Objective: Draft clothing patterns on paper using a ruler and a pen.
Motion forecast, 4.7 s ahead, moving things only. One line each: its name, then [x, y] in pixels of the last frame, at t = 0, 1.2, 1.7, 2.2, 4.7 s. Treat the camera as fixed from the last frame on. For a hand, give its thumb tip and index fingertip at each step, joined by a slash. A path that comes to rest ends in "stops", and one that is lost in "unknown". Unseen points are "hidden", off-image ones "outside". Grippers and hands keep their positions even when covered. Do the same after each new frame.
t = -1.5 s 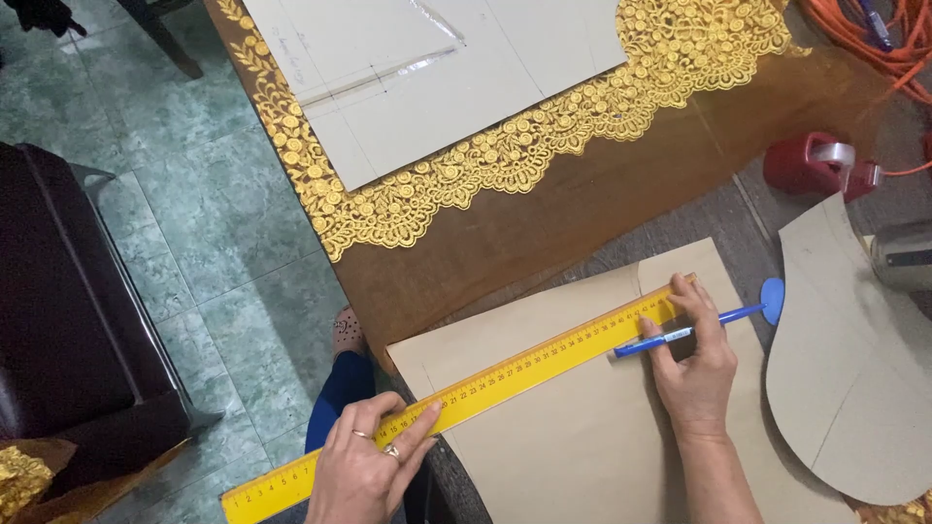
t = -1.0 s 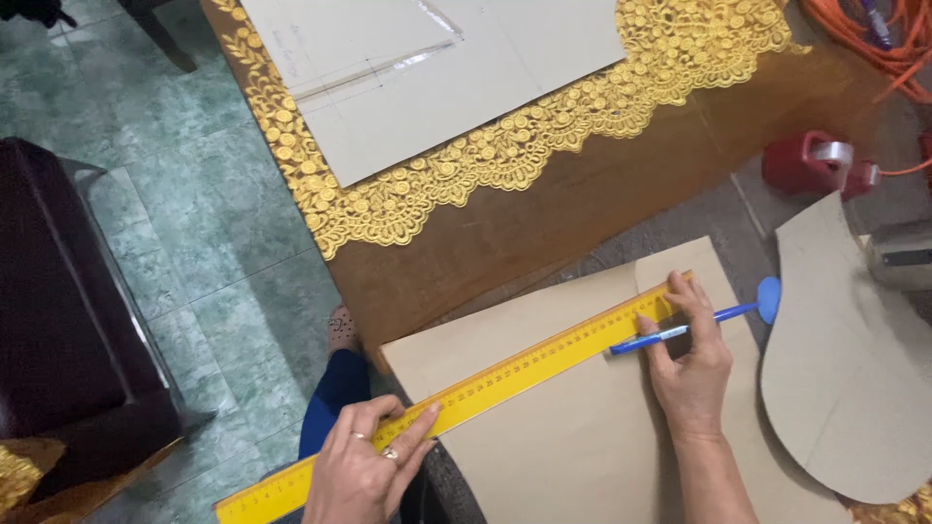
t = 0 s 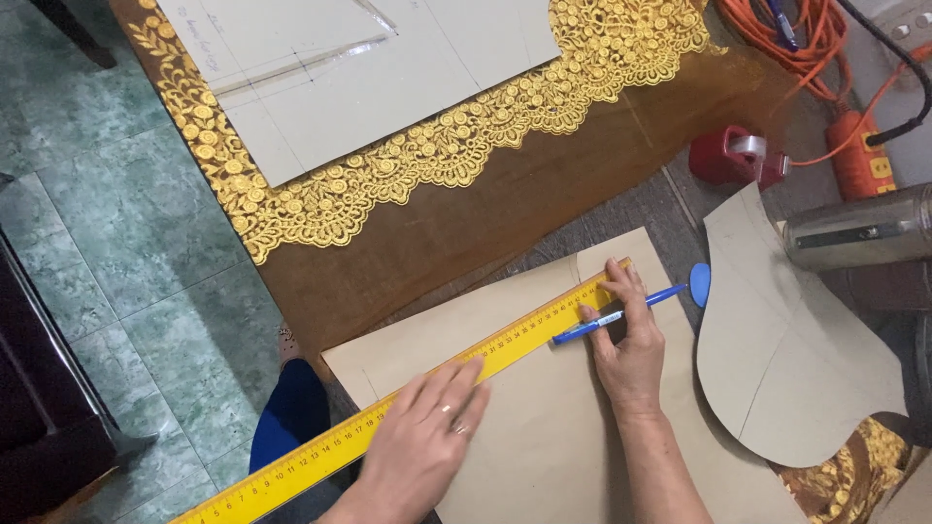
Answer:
blue ballpoint pen: [619, 316] [617, 318] [616, 318] [616, 318] [440, 375]
left hand: [465, 416]/[483, 384] [479, 401]/[496, 370] stops
right hand: [582, 308]/[597, 286] [581, 312]/[593, 290] [579, 313]/[594, 290] [578, 313]/[592, 291] [411, 395]/[398, 391]

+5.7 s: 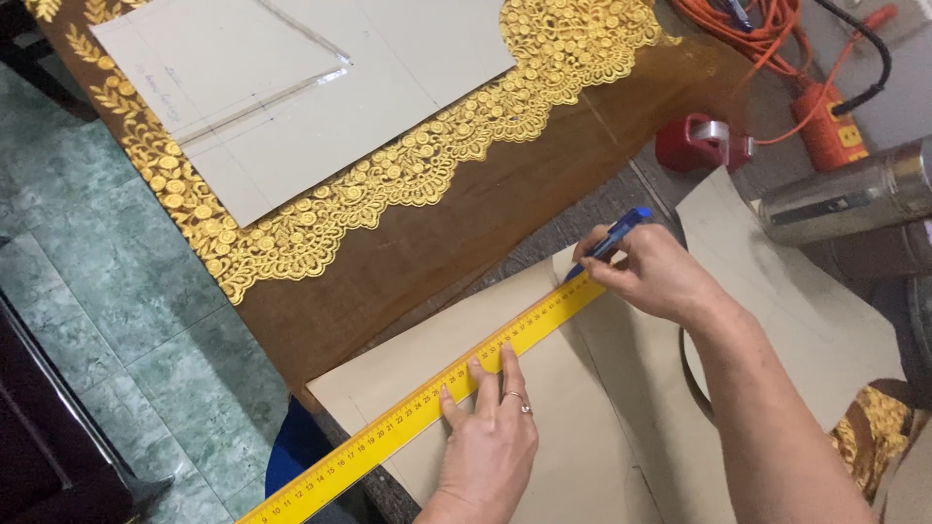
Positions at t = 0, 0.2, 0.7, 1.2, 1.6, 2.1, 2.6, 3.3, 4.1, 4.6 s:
long yellow ruler: [431, 405] [437, 401] [433, 407] [450, 295] [471, 265] [478, 232] [468, 250] [526, 302] [577, 408] [574, 406]
blue ballpoint pen: [609, 242] [658, 246] [773, 386] [818, 483] [767, 462] [746, 482] [727, 504] [742, 444] [584, 472] outside
left hand: [503, 426]/[511, 397] [491, 424]/[506, 379] [451, 421]/[438, 382] [445, 295]/[446, 278] [468, 257]/[481, 252] [485, 229]/[493, 224] [458, 280]/[503, 255] [498, 332]/[541, 296] [548, 407]/[601, 418] [559, 390]/[598, 338]
right hand: [592, 263]/[580, 269] [630, 259]/[617, 256] [743, 358]/[723, 338] [801, 455]/[781, 429] [758, 435]/[745, 411] [736, 455]/[725, 433] [715, 472]/[712, 451] [700, 417]/[736, 391] [552, 439]/[596, 430] [530, 482]/[568, 482]

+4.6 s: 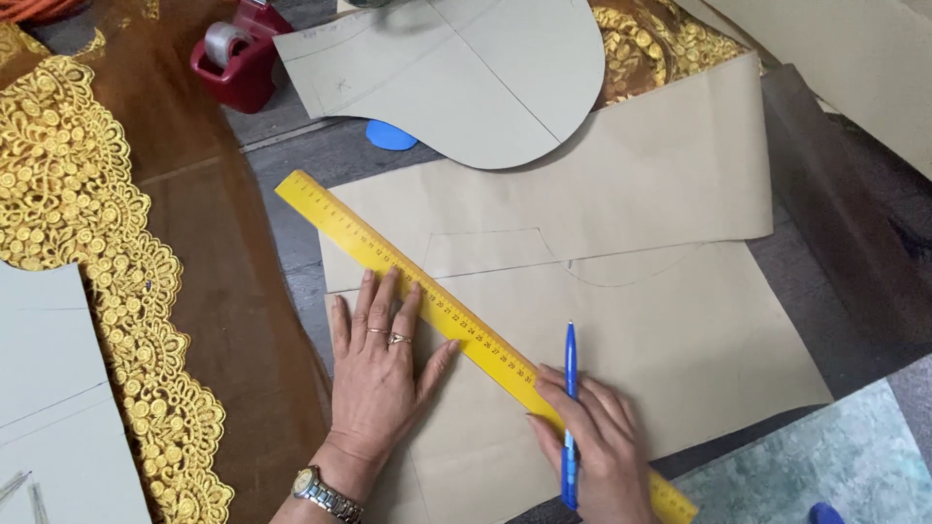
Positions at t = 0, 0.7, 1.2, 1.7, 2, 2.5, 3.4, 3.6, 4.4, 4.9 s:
blue ballpoint pen: [571, 416] [619, 445] stops
right hand: [529, 413]/[537, 383] [565, 440]/[587, 410] [567, 441]/[588, 412] [569, 434]/[588, 413] [567, 436]/[588, 413] [565, 437]/[585, 417] [561, 442]/[585, 419] [562, 446]/[586, 419] [563, 442]/[587, 421] [568, 438]/[587, 421]

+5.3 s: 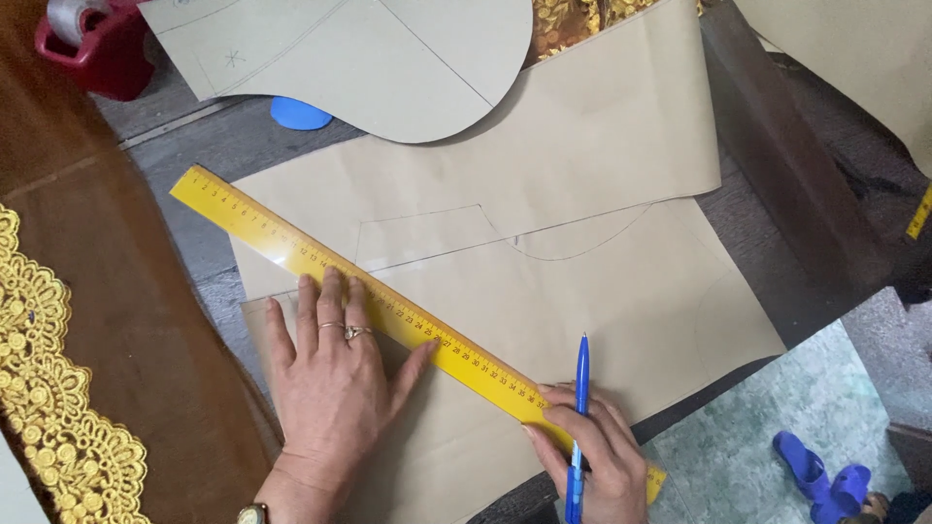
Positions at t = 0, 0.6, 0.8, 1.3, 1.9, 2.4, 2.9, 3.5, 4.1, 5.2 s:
long yellow ruler: [417, 330] [416, 326] [416, 328] [409, 333] [392, 336] [399, 330] [407, 333] [416, 338] [404, 351] [427, 349]
blue ballpoint pen: [578, 431] [580, 429] [580, 428] [441, 296] [392, 278] [469, 329] [573, 384] [599, 380] [603, 411] [545, 441]
left hand: [431, 343]/[347, 277] [439, 348]/[350, 277] [438, 349]/[350, 278] [439, 351]/[345, 279] [439, 357]/[347, 278] [442, 352]/[347, 280] [445, 350]/[350, 279] [446, 357]/[382, 276] [420, 353]/[392, 311] [400, 338]/[365, 277]
right hand: [527, 426]/[545, 412] [527, 425]/[547, 413] [532, 423]/[549, 406] [414, 292]/[391, 278] [357, 276]/[347, 270] [428, 333]/[415, 321] [534, 387]/[520, 373] [559, 376]/[549, 346] [543, 394]/[544, 385] [501, 459]/[509, 411]

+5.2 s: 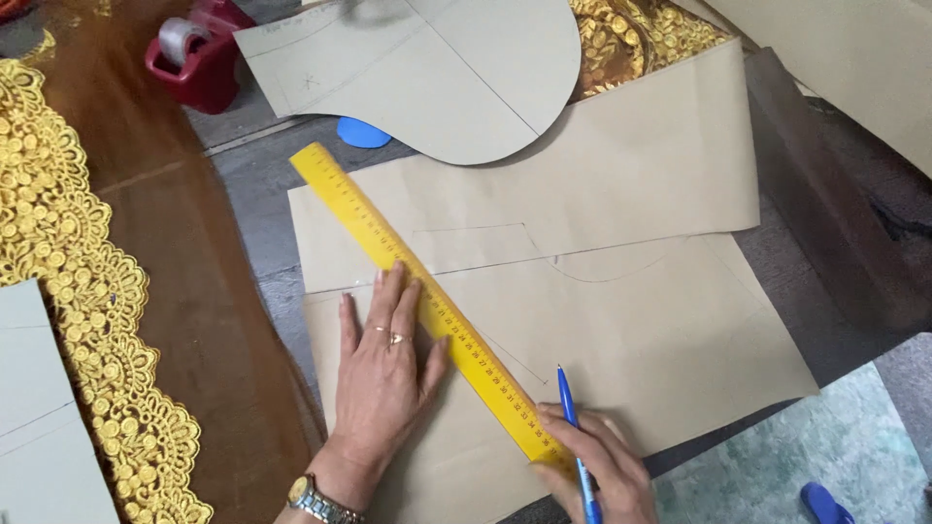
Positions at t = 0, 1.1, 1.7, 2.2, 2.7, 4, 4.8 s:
long yellow ruler: [469, 354] [480, 336] stops
left hand: [445, 342]/[417, 282] [463, 332]/[409, 248] stops
right hand: [533, 466]/[545, 419] [537, 449]/[558, 411] [536, 459]/[561, 411] [541, 450]/[562, 414] [545, 447]/[566, 414] [538, 450]/[563, 416] [538, 451]/[565, 417]

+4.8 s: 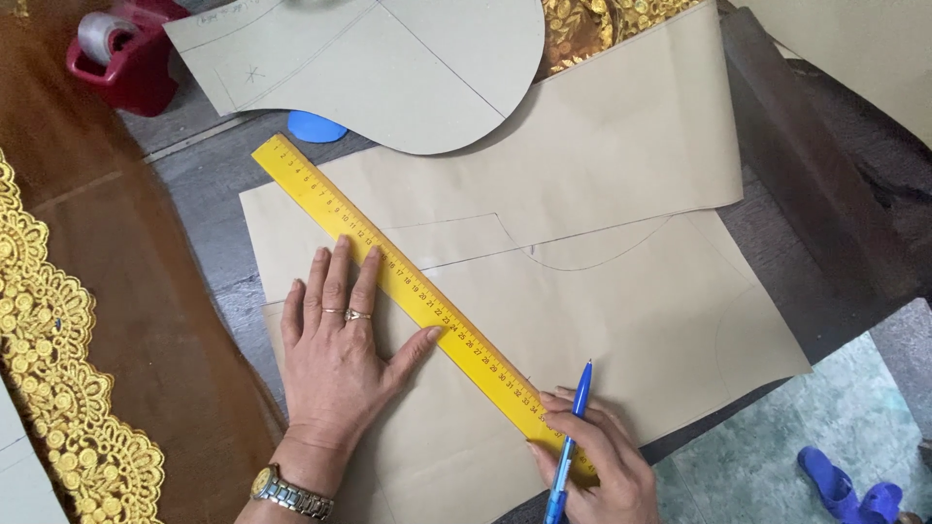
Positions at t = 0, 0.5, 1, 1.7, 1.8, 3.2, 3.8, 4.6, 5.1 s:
long yellow ruler: [453, 332] [451, 331] [453, 330] [448, 333] [446, 333] [466, 342] [499, 395] [503, 383] [503, 383]
blue ballpoint pen: [571, 444] [569, 446] [571, 446] [537, 327] [470, 267] [605, 395] [569, 433] [570, 439] [570, 440]
left hand: [436, 331]/[374, 248] [437, 331]/[373, 250] [438, 332]/[373, 248] [449, 333]/[372, 245] [456, 328]/[372, 244] [464, 338]/[375, 245] [470, 374]/[438, 316] [457, 331]/[413, 244] [456, 331]/[415, 246]
right hand: [524, 453]/[550, 417] [525, 448]/[549, 416] [526, 449]/[549, 417] [494, 305]/[475, 273] [430, 250]/[411, 240] [555, 389]/[545, 384] [533, 415]/[523, 395] [511, 448]/[539, 403] [515, 443]/[537, 412]

